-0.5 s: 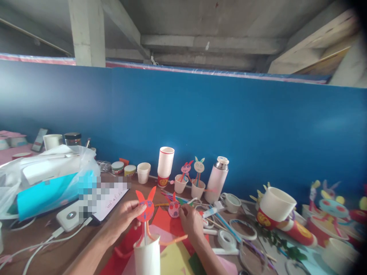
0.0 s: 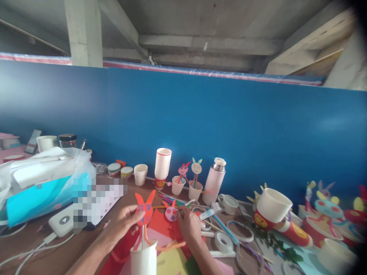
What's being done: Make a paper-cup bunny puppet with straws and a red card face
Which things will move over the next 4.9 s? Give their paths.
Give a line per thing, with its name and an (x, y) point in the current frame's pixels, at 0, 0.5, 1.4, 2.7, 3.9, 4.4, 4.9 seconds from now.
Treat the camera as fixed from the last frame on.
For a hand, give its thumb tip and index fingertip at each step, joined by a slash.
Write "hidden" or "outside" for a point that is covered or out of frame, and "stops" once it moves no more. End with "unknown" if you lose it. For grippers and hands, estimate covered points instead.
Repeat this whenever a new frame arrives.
paper-cup bunny puppet with red face: (144, 246) (142, 239) (139, 240) (159, 207) (152, 189) (152, 188) (158, 192)
left hand: (148, 210)/(147, 217) (143, 206)/(144, 210) (144, 208)/(143, 208) (135, 199)/(137, 200) (155, 222)/(153, 233) stops
right hand: (180, 212)/(178, 211) (182, 201)/(179, 209) (149, 245)/(151, 234) (166, 214)/(170, 211) (157, 194)/(160, 191) (157, 194)/(161, 192) (165, 197)/(168, 194)

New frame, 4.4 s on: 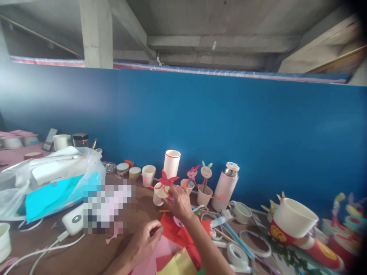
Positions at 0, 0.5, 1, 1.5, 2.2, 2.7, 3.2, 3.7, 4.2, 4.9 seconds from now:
paper-cup bunny puppet with red face: (161, 191) (168, 195) (170, 196) (172, 194) (174, 193) stops
folded yellow card: (181, 264) (181, 264) (181, 264) (181, 264) (181, 264) (181, 264) (181, 264) (181, 264) outside (178, 262)
left hand: (164, 226)/(160, 239) (165, 227)/(160, 239) (164, 225)/(159, 238) (164, 225)/(159, 236) (164, 225)/(159, 237) (164, 225)/(160, 236) (168, 229)/(164, 241) (175, 242)/(169, 256) (174, 274)/(174, 268) (172, 243)/(170, 250)
right hand: (166, 197)/(170, 195) (174, 200)/(177, 198) (176, 203)/(176, 194) (180, 199)/(180, 197) (183, 198)/(183, 193) (186, 199)/(186, 195) (212, 236)/(208, 230) outside (226, 258)/(232, 268) (232, 246)/(233, 254)

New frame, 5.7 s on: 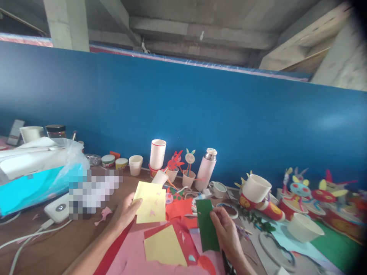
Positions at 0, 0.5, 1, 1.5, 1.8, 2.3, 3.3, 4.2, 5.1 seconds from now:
green card rectangle: (207, 225) (206, 225) (198, 228) (195, 231) (194, 230) (197, 228) (203, 234) (210, 236) (208, 238)
folded yellow card: (150, 202) (148, 198) (152, 206) (153, 206) (153, 206) (153, 207) (152, 203) (155, 213) (155, 216)
left hand: (144, 199)/(146, 195) (143, 196)/(141, 191) (148, 203)/(149, 197) (147, 205)/(149, 198) (147, 205)/(149, 200) (148, 205)/(149, 200) (147, 199)/(146, 195) (151, 207)/(154, 202) (151, 207)/(154, 205)
right hand: (212, 213)/(212, 217) (212, 216)/(208, 213) (205, 222)/(201, 222) (202, 227)/(196, 224) (202, 226)/(195, 224) (205, 222)/(198, 219) (208, 222)/(203, 224) (211, 257)/(207, 259) (202, 242)/(191, 236)

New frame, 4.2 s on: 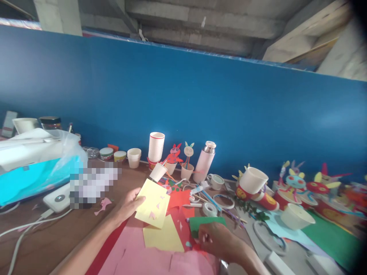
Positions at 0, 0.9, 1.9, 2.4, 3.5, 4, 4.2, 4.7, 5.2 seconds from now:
folded yellow card: (153, 203) (152, 206) (150, 206) (151, 214) (143, 216) stops
red card circle: (199, 245) hidden (193, 192) (184, 197) (156, 200) (150, 192) (149, 189) (149, 191) (145, 188)
black-handled scissors: (224, 266) (224, 266) (224, 266) hidden hidden hidden hidden (197, 212) (154, 220)
left hand: (149, 198)/(152, 193) (149, 198)/(152, 196) (143, 194)/(145, 188) (146, 195)/(148, 192) (148, 202)/(153, 203) (149, 194)/(148, 195) (149, 192)/(148, 194) (150, 194)/(148, 196) (146, 191)/(144, 194)
right hand: (207, 244)/(202, 245) (199, 230)/(188, 224) (201, 190)/(196, 187) (192, 194)/(189, 196) (206, 255)/(202, 253) unknown

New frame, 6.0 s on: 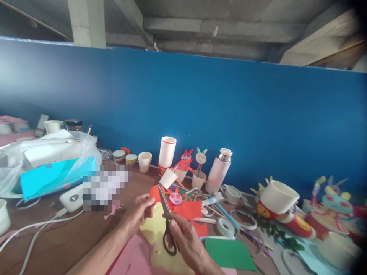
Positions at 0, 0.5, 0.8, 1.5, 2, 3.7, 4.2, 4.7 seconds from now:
red card circle: (157, 193) (157, 193) (156, 193) (158, 194) (148, 187) hidden (169, 250) (169, 252)
black-handled scissors: (167, 222) (170, 213) (169, 211) (165, 218) (180, 215) (178, 227) stops
left hand: (158, 198)/(153, 203) (157, 199)/(153, 203) (157, 200)/(153, 202) (159, 199)/(157, 203) (148, 193)/(145, 195) unknown
right hand: (171, 221)/(162, 224) (178, 213)/(166, 213) (175, 220)/(167, 211) (171, 228)/(162, 225) (186, 222)/(179, 218) (197, 213)/(192, 208) (213, 199)/(210, 202) (212, 214)/(209, 220)

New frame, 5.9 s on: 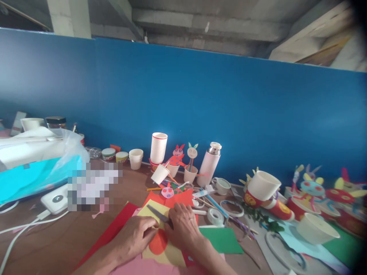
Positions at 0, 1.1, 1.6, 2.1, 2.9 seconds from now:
black-handled scissors: (163, 218) (194, 199) (194, 198) hidden hidden
white pen: (199, 212) (199, 212) (199, 212) (183, 191) (161, 195)
right hand: (171, 224)/(171, 221) (197, 204)/(194, 204) (195, 202)/(195, 203) (190, 202)/(190, 204) (172, 210)/(175, 217)

